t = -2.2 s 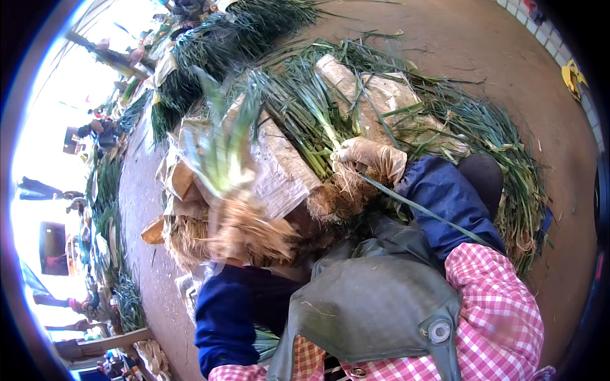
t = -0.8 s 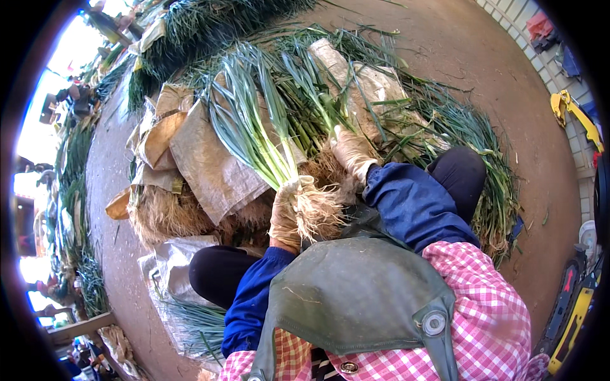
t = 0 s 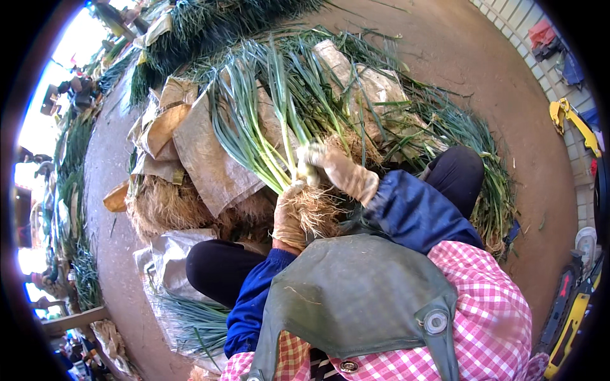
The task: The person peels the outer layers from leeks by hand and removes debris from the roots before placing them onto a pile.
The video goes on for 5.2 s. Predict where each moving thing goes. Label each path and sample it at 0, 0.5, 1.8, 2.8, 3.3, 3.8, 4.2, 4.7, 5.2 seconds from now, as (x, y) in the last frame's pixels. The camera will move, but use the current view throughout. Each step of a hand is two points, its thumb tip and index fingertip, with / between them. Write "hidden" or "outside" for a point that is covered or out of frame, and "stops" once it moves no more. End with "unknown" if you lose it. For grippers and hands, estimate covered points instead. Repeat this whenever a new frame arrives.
bunch of leeks: (270, 162) (273, 158) (278, 155) (282, 154) (276, 158) (277, 155) (275, 156) (270, 146) (277, 149)
peeled leek leaves: hidden hidden (339, 108) (261, 133) (265, 129) (256, 205) (294, 136) (262, 135) (283, 135)
left hand: (298, 185)/(304, 177) (299, 184)/(307, 176) (309, 175)/(319, 170) (311, 173)/(316, 172) (304, 177)/(309, 174) (296, 175)/(307, 177) (301, 174)/(308, 174) (290, 172)/(300, 168) (296, 169)/(306, 173)
right hand: (303, 150)/(307, 168) (309, 148)/(305, 156) (311, 127)/(308, 136) (302, 147)/(307, 148) (299, 154)/(297, 160) (301, 227)/(312, 222) (331, 139)/(324, 148) (301, 170)/(300, 175) (329, 151)/(326, 151)

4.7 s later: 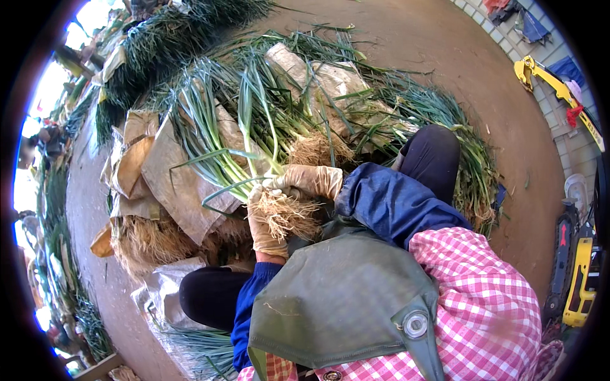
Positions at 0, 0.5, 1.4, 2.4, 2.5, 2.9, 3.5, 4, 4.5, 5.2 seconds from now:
bunch of leeks: (234, 167) (242, 168) (258, 161) (214, 170) (216, 171) (227, 171) (229, 166) (247, 164) (259, 164) (261, 165)
few unpeeled leeks: hidden hidden hidden (281, 65) (284, 58) (302, 93) (301, 81) (279, 134) (279, 130) (286, 129)
peeled leek leaves: (224, 157) (245, 152) hidden hidden hidden hidden hidden hidden hidden hidden
left hand: (259, 189)/(268, 182) (265, 183)/(275, 186) (296, 204)/(302, 191) (242, 200)/(249, 194) (245, 195)/(252, 186) (258, 189)/(265, 181) (265, 189)/(272, 175) (281, 185)/(288, 177) (295, 187)/(302, 180) (296, 183)/(299, 177)
right hand: (269, 184)/(270, 189) (294, 159)/(291, 158) (249, 137)/(249, 140) (312, 81)/(307, 83) (316, 86)/(307, 89) (325, 108)/(326, 111) (320, 123)/(320, 126) (293, 170)/(287, 167) (285, 167)/(295, 162) (285, 160)/(288, 158)

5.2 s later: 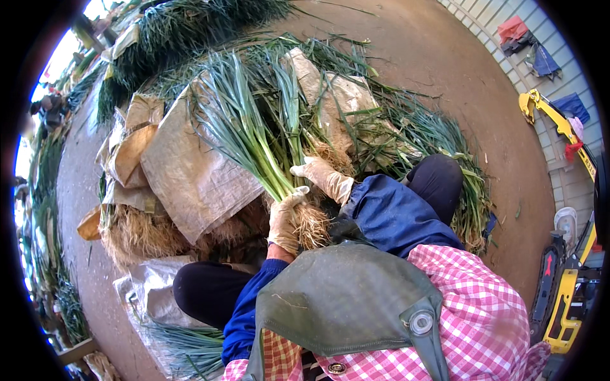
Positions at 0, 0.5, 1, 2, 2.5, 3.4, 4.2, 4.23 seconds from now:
bunch of leeks: (267, 171) (263, 170) (260, 173) (269, 170) (266, 177) (252, 172) (261, 181) (265, 182)
few unpeeled leeks: (295, 138) (309, 136) (298, 140) hidden hidden hidden hidden hidden
left hand: (299, 194)/(303, 188) (295, 190)/(301, 183) (290, 191)/(294, 183) (300, 197)/(305, 189) (298, 203)/(301, 199) (274, 187)/(282, 180) (284, 202)/(299, 191) (289, 201)/(306, 191)
right hand: (290, 170)/(293, 168) (303, 163)/(301, 161) (295, 171)/(297, 167) (343, 115)/(339, 118) (293, 159)/(301, 158) (370, 195)/(357, 195) (312, 200)/(303, 195) (309, 203)/(301, 197)

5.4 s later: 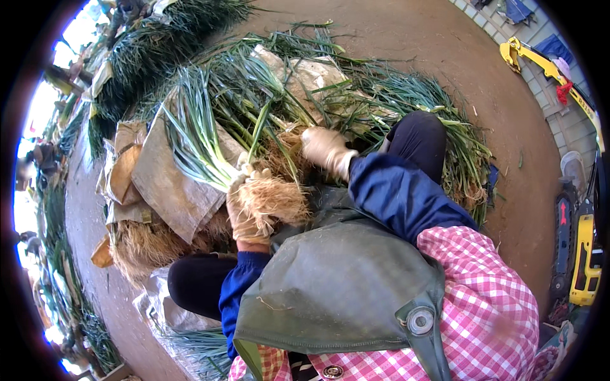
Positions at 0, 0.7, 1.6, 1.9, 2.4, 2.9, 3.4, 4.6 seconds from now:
bunch of leeks: (217, 164) (231, 164) (241, 163) (239, 166) (232, 161) (235, 161) hidden (225, 171)
peeled leek leaves: hidden hidden (277, 139) (298, 76) hidden hidden hidden (394, 79)
left hand: (246, 176)/(254, 167) (261, 179)/(270, 166) (270, 179)/(272, 172) stops
right hand: (309, 145)/(312, 142) (291, 183)/(284, 178) (277, 109)/(279, 117) (322, 61)/(310, 67) (257, 122)/(254, 132) (256, 131)/(255, 133) (248, 131)/(252, 135) (456, 76)/(458, 84)

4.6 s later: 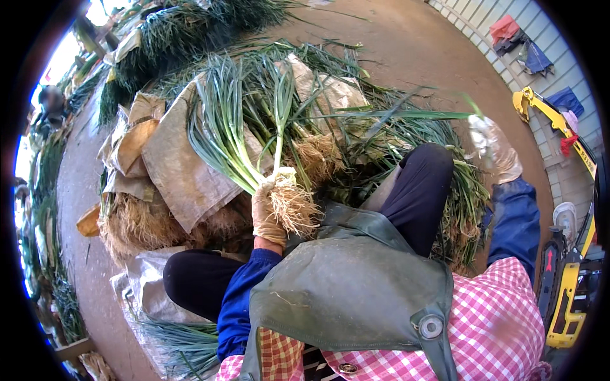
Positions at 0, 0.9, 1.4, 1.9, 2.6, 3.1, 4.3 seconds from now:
bunch of leeks: (243, 167) (254, 166) (251, 163) (248, 169) (261, 163) (276, 165) (72, 87)
left hand: (271, 184)/(281, 174) (280, 188)/(282, 182) (275, 189)/(281, 183) (271, 193)/(274, 185) (279, 198)/(283, 195) (229, 244)/(228, 223) unknown
right hand: (474, 122)/(475, 129) (303, 207)/(297, 213) (282, 170)/(292, 180) (284, 191)/(285, 198) (268, 166)/(262, 173) (303, 96)/(289, 94) (333, 29)/(321, 34)

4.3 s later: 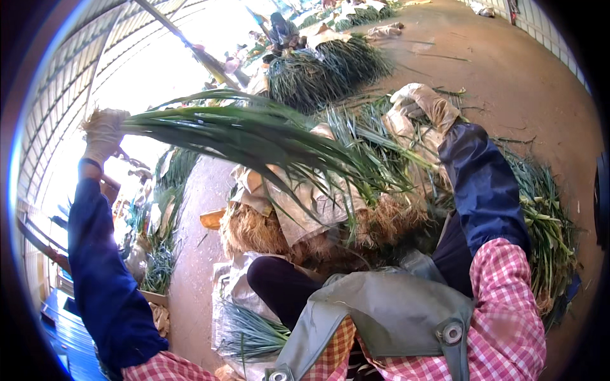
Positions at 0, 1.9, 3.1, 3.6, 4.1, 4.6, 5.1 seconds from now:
bunch of leeks: (214, 131) (173, 145) (201, 150) (251, 158) (368, 125) (334, 144) (303, 170)
left hand: (119, 122)/(123, 118) (54, 158)/(52, 149) (114, 91)/(119, 79) (194, 61)/(204, 45) (178, 82)/(176, 57) (295, 94)/(272, 67) (219, 73)/(219, 78)
right hand: (401, 88)/(395, 94) (370, 103)/(371, 100) (246, 64)/(239, 56) (208, 141)/(209, 118) (365, 82)/(343, 75) (309, 108)/(296, 99) (270, 159)/(258, 139)

